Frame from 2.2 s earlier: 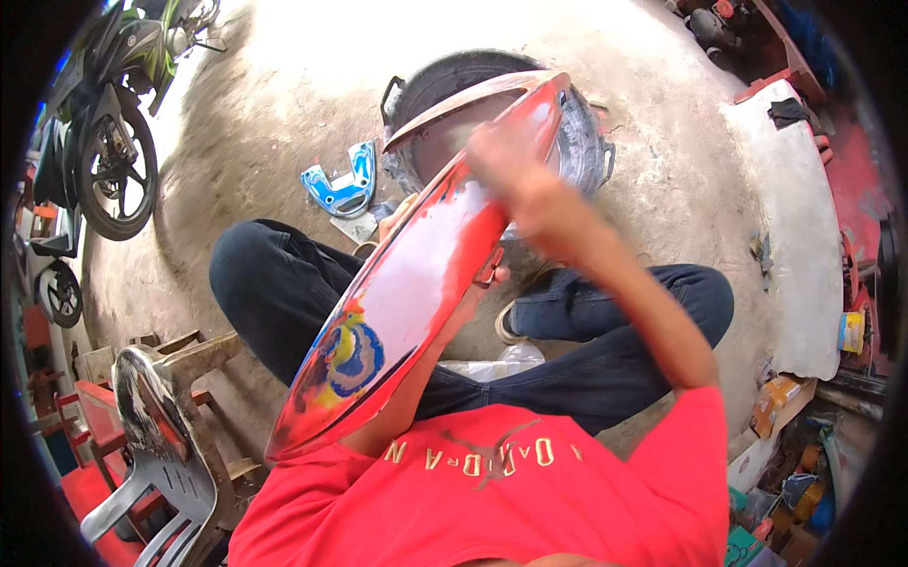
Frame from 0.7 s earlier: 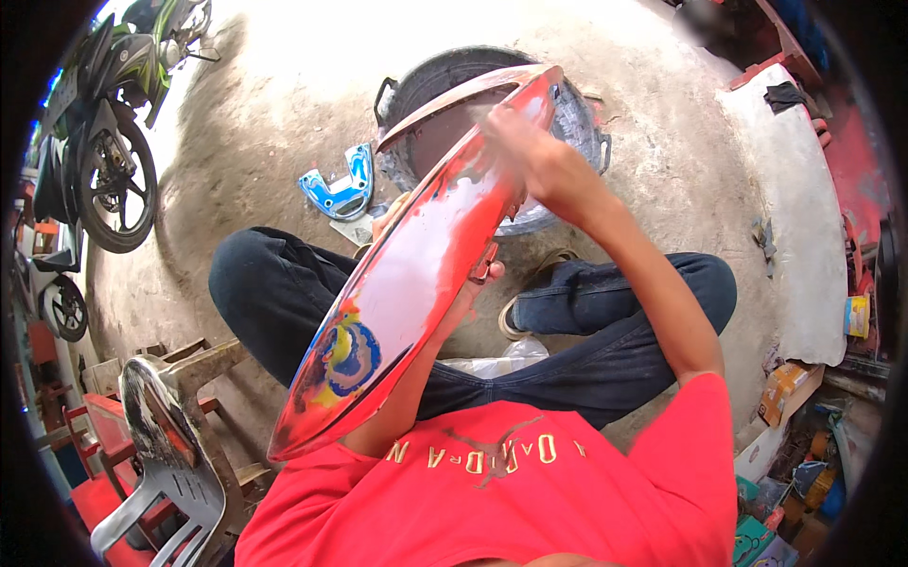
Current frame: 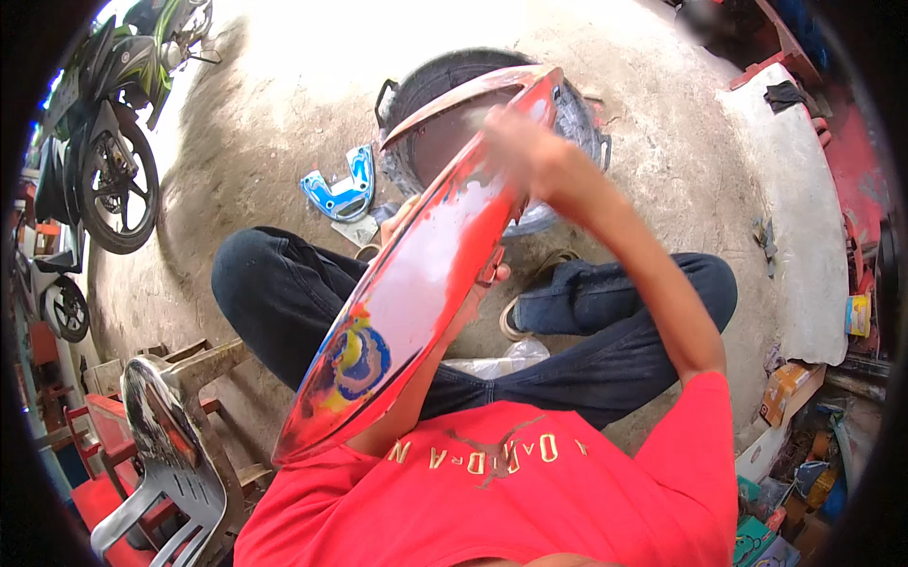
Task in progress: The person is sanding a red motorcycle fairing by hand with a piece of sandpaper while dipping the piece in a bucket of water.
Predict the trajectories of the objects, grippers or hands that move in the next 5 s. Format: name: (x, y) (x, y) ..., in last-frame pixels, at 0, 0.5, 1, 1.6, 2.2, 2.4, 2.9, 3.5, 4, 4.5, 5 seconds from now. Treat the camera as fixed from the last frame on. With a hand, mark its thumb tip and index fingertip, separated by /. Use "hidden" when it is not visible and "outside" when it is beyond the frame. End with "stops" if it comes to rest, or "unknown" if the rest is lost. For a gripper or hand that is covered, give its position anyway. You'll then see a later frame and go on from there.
red motorcycle fairing: (426, 258) (420, 257) (418, 254) (416, 249) (418, 247) (416, 246) (417, 240) (411, 244) (400, 245) (399, 248) (406, 248)
gray piece of sandpaper: (494, 133) (435, 183) (464, 159) (507, 135) (552, 94) (510, 93) (493, 128) (479, 145) (421, 271) (449, 219) (483, 183)
left hand: (448, 226)/(470, 211) (433, 234)/(453, 216) (431, 231)/(457, 213) (417, 234)/(456, 209) (421, 233)/(455, 214) (419, 234)/(454, 215) (411, 231)/(444, 210) (405, 237)/(440, 211) (411, 233)/(448, 200) stops
right hand: (499, 175)/(468, 135) (486, 207)/(446, 168) (501, 203)/(460, 162) (515, 169)/(482, 130) (563, 88)/(554, 61) (525, 115)/(513, 93) (513, 177)/(474, 138) (502, 202)/(461, 164) (476, 288)/(425, 265) (489, 274)/(451, 240) (499, 256)/(479, 216)

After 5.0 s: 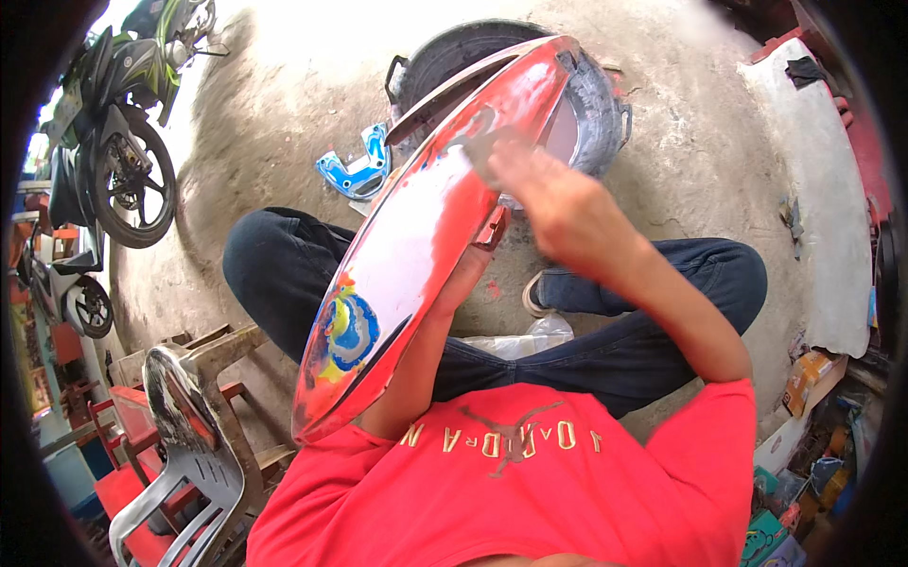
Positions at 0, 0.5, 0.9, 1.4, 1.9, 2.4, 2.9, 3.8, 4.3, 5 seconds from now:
gray piece of sandpaper: (491, 153) (432, 256) (479, 160) (432, 253) (503, 140) (439, 249) (456, 204) (484, 142) (437, 222) (466, 162)
left hand: (419, 208)/(455, 175) (406, 214)/(440, 186) (413, 207)/(453, 173) (411, 222)/(445, 189) (414, 205)/(454, 172) (431, 205)/(465, 168) (443, 218)/(469, 181) (428, 213)/(461, 177) (415, 217)/(452, 187) (425, 217)/(460, 183)
right hand: (511, 229)/(488, 187) (480, 278)/(454, 236) (509, 215)/(480, 173) (482, 274)/(444, 236) (505, 217)/(486, 176) (479, 273)/(453, 231) (484, 268)/(460, 226) (521, 200)/(493, 162) (480, 265)/(456, 224) (503, 223)/(468, 184)

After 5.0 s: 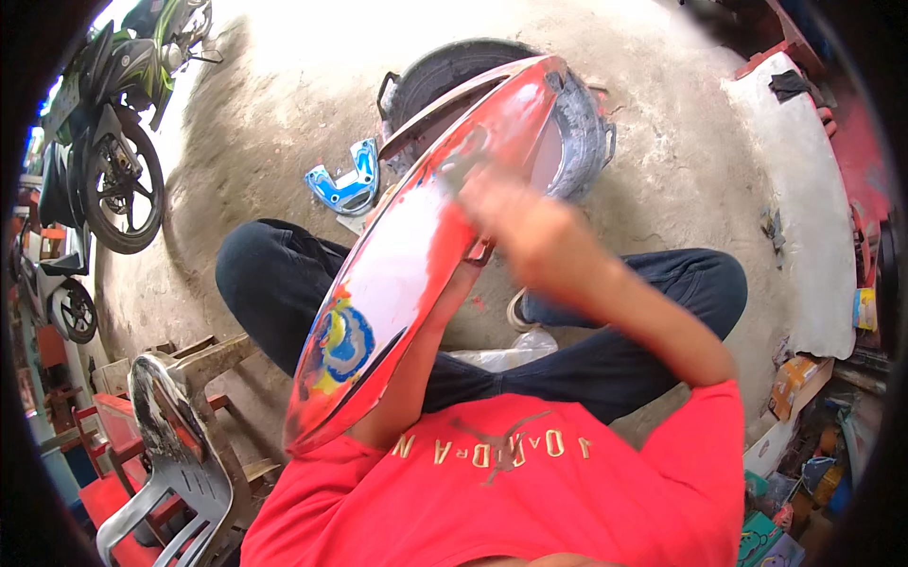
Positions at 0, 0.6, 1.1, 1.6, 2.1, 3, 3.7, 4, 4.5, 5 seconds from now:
red motorcycle fairing: (409, 241) (417, 236) (416, 237) (414, 240) (419, 233) (431, 226) (421, 236) (418, 237) stops
gray piece of sandpaper: (465, 177) (490, 151) (426, 246) (580, 100) hidden hidden (439, 215) (439, 220) (470, 150) (445, 171)
left hand: (421, 230)/(456, 197) (420, 218)/(456, 184) (420, 220)/(452, 189) (418, 214)/(457, 193) (422, 230)/(456, 211) (424, 224)/(455, 205) (417, 219)/(441, 190) (415, 225)/(441, 201) (417, 221)/(442, 200) (403, 231)/(429, 202)
right hand: (498, 237)/(467, 199) (501, 222)/(481, 183) (471, 273)/(436, 236) (592, 88)/(580, 92) (509, 177)/(512, 172) (533, 148)/(534, 139) (497, 233)/(433, 211) (495, 224)/(444, 199) (504, 189)/(459, 157) (482, 215)/(441, 181)

